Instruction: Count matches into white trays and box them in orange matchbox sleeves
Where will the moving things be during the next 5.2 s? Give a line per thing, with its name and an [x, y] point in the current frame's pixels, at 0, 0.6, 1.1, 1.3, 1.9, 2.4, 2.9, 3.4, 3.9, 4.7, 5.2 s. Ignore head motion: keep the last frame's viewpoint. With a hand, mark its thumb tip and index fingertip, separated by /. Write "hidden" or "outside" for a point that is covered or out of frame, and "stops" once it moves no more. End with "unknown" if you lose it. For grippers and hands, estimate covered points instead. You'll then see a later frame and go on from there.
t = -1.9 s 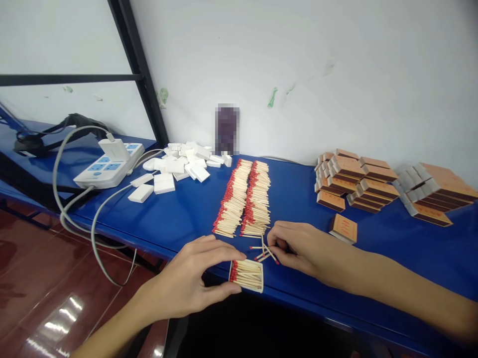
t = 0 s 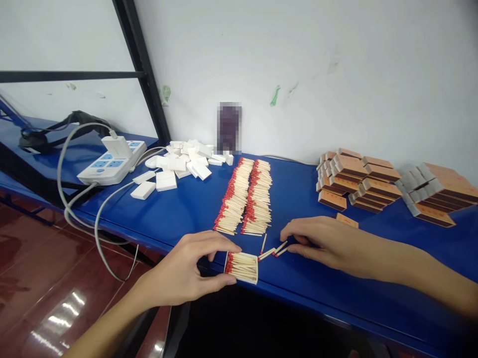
small bunch of red-tipped matches: [273, 250] [266, 255] [268, 255] [268, 255] [268, 255] [266, 252] [265, 253] [270, 247] [266, 244] [244, 259] [244, 259]
left hand: [232, 278]/[240, 255] [234, 280]/[241, 256] [234, 279]/[242, 257] [233, 279]/[241, 256] [234, 279]/[240, 256] [234, 278]/[241, 256] [234, 279]/[242, 257] [236, 278]/[244, 256] [236, 274]/[245, 245] [239, 276]/[243, 258] [237, 277]/[239, 263]
right hand: [290, 246]/[290, 249] [273, 247]/[272, 251] [268, 237]/[258, 244] [265, 237]/[261, 246] [277, 239]/[282, 250] [272, 241]/[281, 251] [274, 253]/[282, 257] [276, 246]/[288, 252] [272, 247]/[280, 251] [253, 261]/[256, 267] [253, 256]/[255, 263]

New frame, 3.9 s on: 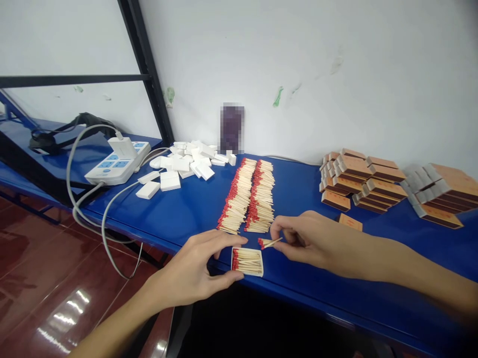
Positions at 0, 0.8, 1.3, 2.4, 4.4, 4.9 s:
orange matchbox sleeve: [351, 225] [351, 225] [351, 225] [308, 275] [449, 207] hidden
small bunch of red-tipped matches: [269, 243] [247, 258] [247, 258] [250, 257] hidden hidden
left hand: [240, 272]/[248, 244] [243, 274]/[247, 256] [241, 275]/[242, 261] [245, 271]/[246, 245] unknown
right hand: [275, 246]/[283, 250] [257, 260]/[259, 266] [257, 255]/[258, 261] [312, 281]/[292, 260] [459, 208]/[449, 206] [385, 193]/[378, 178]

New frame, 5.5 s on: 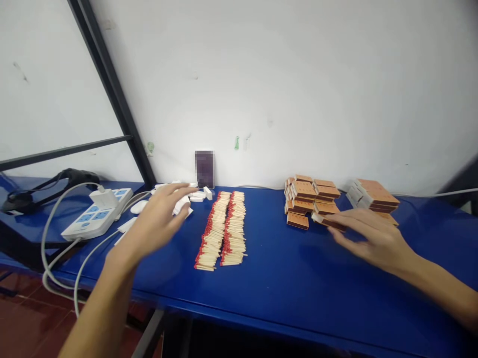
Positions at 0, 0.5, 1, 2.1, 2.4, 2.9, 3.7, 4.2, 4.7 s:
orange matchbox sleeve: [329, 219] [304, 243] [305, 248] stops
white matchbox tray: [181, 207] [186, 209] [236, 314] [236, 313] [235, 313] [235, 313] [229, 318] [230, 346] [231, 328]
left hand: [185, 221]/[197, 207] [187, 212]/[192, 205] [229, 317]/[244, 294] [229, 323]/[237, 296] [227, 325]/[236, 296] [230, 337]/[230, 298] [216, 332]/[232, 298] [225, 355]/[231, 326] [223, 335]/[232, 310]
right hand: [330, 228]/[321, 221] [314, 255]/[300, 248] [254, 259]/[254, 256] [239, 269]/[240, 278] [238, 273]/[238, 280] [241, 277]/[239, 281] [238, 270]/[235, 278] [237, 270]/[234, 277] [239, 272]/[238, 282]

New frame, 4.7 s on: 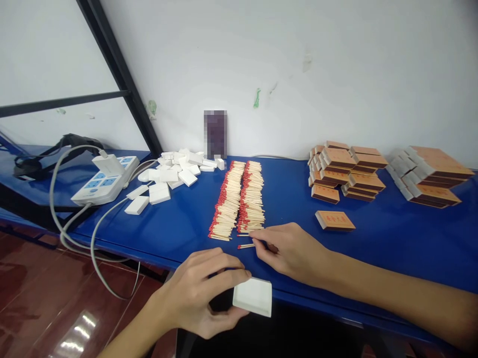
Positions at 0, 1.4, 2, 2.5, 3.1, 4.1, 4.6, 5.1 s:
white matchbox tray: [252, 296] [250, 283] [249, 283] [250, 288] [250, 288] [250, 290] [250, 286] [250, 281]
left hand: [242, 301]/[253, 279] [241, 292]/[246, 271] [241, 292]/[245, 269] [243, 297]/[246, 274] [241, 296]/[245, 274] [240, 300]/[248, 276] [241, 297]/[247, 272] [241, 290]/[245, 269]
right hand: [257, 242]/[255, 251] [261, 245]/[255, 253] [262, 239]/[261, 243] [260, 239]/[260, 242] [258, 240]/[256, 244] [259, 243]/[256, 249] [261, 234]/[252, 237] [252, 236]/[253, 240]

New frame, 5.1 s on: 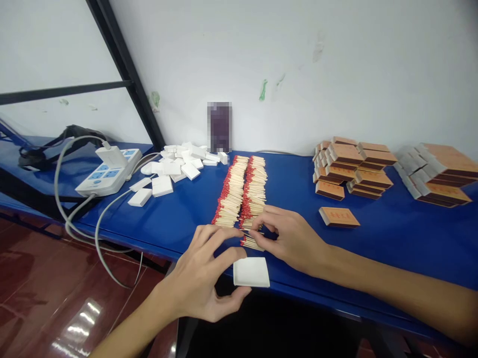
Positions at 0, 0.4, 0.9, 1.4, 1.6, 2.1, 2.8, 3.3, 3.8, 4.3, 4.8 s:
white matchbox tray: [251, 272] [249, 271] [251, 276] [250, 279] [251, 279] [251, 278] [250, 282] [250, 268] [244, 268] [249, 252] [252, 265]
bunch of red-tipped matches: [252, 243] [249, 244] [252, 245] [251, 245] [252, 244] [251, 243] [253, 241] [257, 240] [249, 272] [249, 257] [252, 270]
left hand: [242, 282]/[246, 261] [242, 282]/[244, 260] [242, 286]/[246, 263] [242, 290]/[247, 266] [242, 290]/[247, 266] [241, 287]/[246, 265] [242, 294]/[247, 271] [242, 280]/[243, 261] [247, 281]/[243, 261] [245, 268]/[248, 239] [245, 276]/[252, 252]
right hand: [254, 230]/[255, 234] [257, 238]/[257, 244] [258, 231]/[252, 235] [258, 234]/[254, 239] [259, 233]/[253, 237] [256, 234]/[252, 238] [254, 243]/[261, 254] [258, 239]/[265, 249] [250, 275]/[272, 289] [262, 244]/[269, 257] [264, 238]/[271, 247]

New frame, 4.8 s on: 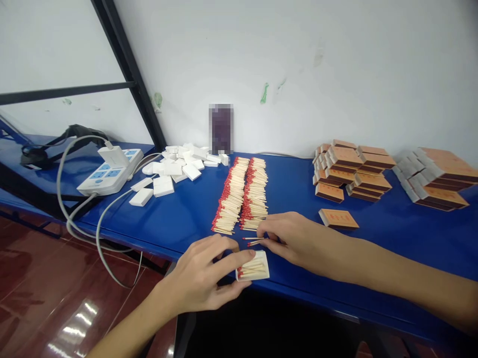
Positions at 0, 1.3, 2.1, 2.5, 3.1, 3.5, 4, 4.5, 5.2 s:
white matchbox tray: [252, 266] [250, 256] [254, 261] [256, 264] stops
left hand: [245, 276]/[252, 253] [248, 265]/[245, 242] [247, 272]/[249, 260] [250, 278]/[247, 264] stops
right hand: [264, 239]/[271, 248] [262, 257]/[270, 267] [264, 240]/[270, 253] [257, 230]/[255, 236] [260, 235]/[262, 245] [261, 233]/[260, 239] [260, 230]/[257, 234] [259, 228]/[255, 236] [257, 230]/[258, 239]

